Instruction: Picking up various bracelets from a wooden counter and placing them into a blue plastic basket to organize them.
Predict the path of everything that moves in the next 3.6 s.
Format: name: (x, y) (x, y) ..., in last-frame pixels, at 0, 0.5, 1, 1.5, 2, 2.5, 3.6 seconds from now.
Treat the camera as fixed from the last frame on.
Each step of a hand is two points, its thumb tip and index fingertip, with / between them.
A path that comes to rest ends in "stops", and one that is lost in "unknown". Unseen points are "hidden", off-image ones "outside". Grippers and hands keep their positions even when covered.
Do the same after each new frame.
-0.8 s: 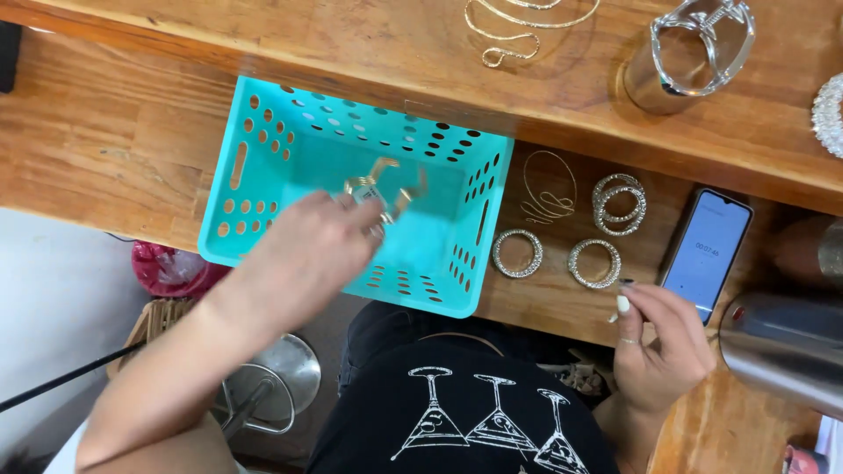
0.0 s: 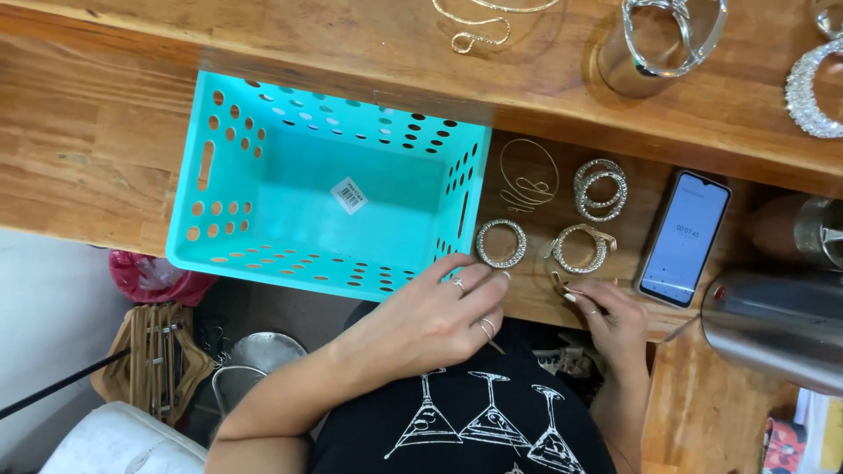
gold wire swirl armlet: (490, 16) (490, 16) (513, 37) (294, 166) (288, 168) (279, 171) (279, 171)
wide silver cuff bracelet: (661, 43) (661, 43) (661, 43) (661, 43) (661, 43) (646, 44) (359, 169)
left hand: (493, 306)/(489, 307) (408, 169)/(468, 144) (464, 30)/(451, 39) (269, 168)/(272, 183) (406, 140)/(397, 144) (569, 66)/(589, 86) (405, 301)/(423, 237)
right hand: (573, 294)/(570, 288) (602, 282)/(595, 278) (578, 285)/(582, 272) (570, 274)/(569, 261) (569, 282)/(570, 268) (595, 281)/(596, 276) (775, 162)/(780, 175)

